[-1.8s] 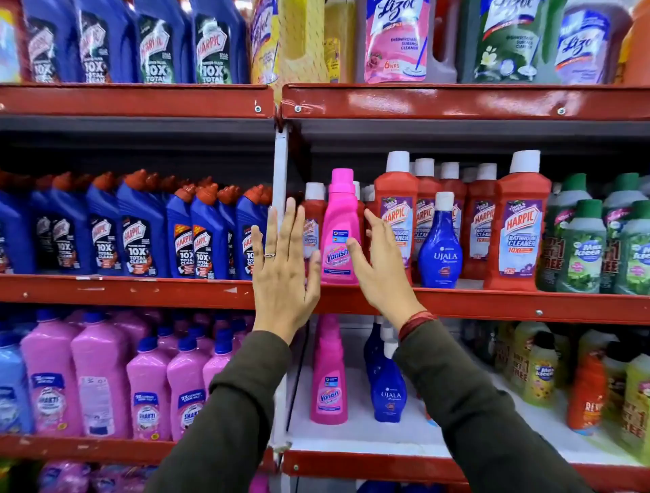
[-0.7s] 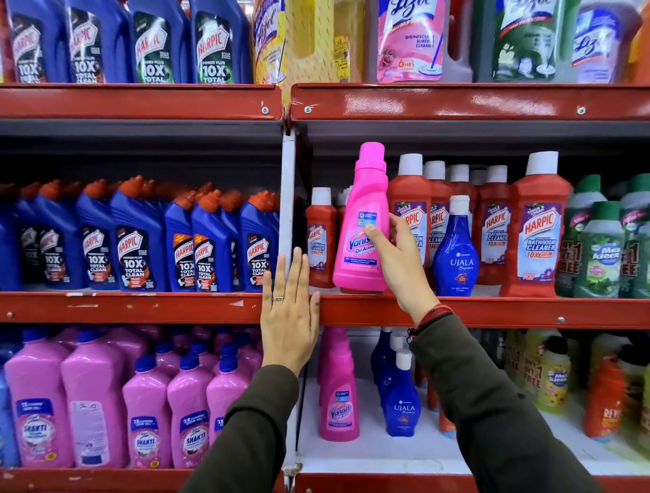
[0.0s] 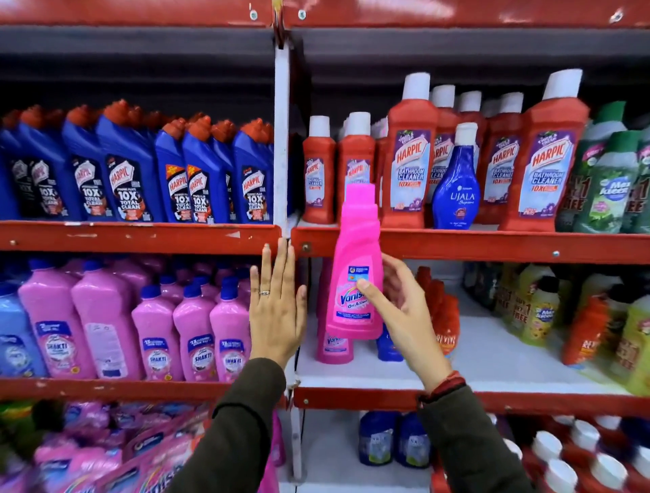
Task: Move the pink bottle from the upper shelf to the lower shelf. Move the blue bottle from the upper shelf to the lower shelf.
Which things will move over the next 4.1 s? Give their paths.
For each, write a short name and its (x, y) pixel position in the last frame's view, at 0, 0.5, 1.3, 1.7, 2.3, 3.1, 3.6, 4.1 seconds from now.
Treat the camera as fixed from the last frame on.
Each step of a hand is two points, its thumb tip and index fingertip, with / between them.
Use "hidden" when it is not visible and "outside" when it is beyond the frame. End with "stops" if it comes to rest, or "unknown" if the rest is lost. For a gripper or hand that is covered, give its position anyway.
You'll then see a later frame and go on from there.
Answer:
pink Vanish bottle: (356, 267) (341, 331) stops
blue Ujala bottle with white cap: (458, 184) (458, 184) (458, 184) (458, 184) (458, 184) (470, 168) (449, 250) (407, 336)
left hand: (294, 281)/(279, 246) (308, 357)/(288, 325) (309, 358)/(292, 327) (349, 313)/(331, 280) (389, 233)/(373, 194) (391, 230)/(372, 193) (376, 280)/(361, 242) (353, 355)/(340, 318)
right hand: (363, 285)/(372, 260) (344, 350)/(353, 327) (341, 356)/(353, 328) (386, 320)/(402, 290) (473, 198)/(489, 169) (484, 179)/(489, 161) (463, 266)/(461, 238) (419, 350)/(418, 329)

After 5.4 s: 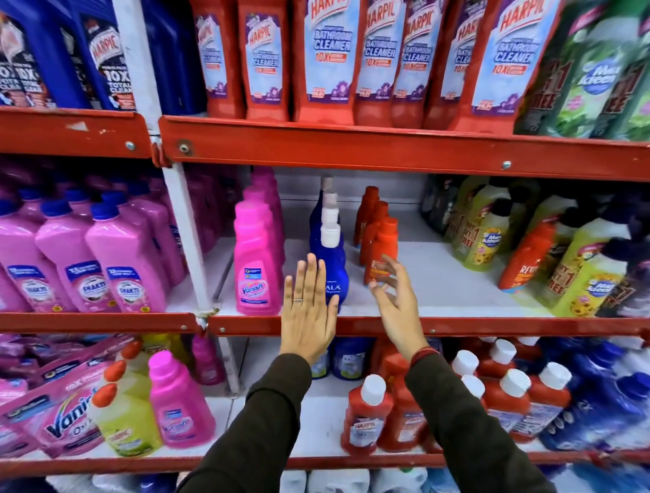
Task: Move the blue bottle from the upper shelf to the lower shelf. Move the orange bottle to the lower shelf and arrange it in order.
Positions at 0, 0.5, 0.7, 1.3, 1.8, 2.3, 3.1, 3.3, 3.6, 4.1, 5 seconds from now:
orange Revive bottle: (526, 258) (543, 250) (533, 257) (475, 266) (401, 275) (398, 279) (393, 276) stops
left hand: (329, 294)/(313, 256) (339, 295)/(328, 261) (341, 293)/(329, 261) (338, 294)/(329, 259) (339, 295)/(330, 259) (344, 295)/(327, 259) (390, 273)/(376, 273) (384, 269)/(377, 270) (380, 277)/(368, 261) (304, 272)/(303, 263) (273, 288)/(266, 260)
right hand: (373, 284)/(382, 257) (517, 254)/(554, 253) (519, 249)/(537, 247) (463, 255)/(483, 252) (383, 262)/(409, 258) (387, 267)/(406, 257) (421, 275)/(396, 272) (420, 275)/(398, 270) (427, 280)/(418, 266) (354, 278)/(334, 273) (333, 295)/(324, 286)

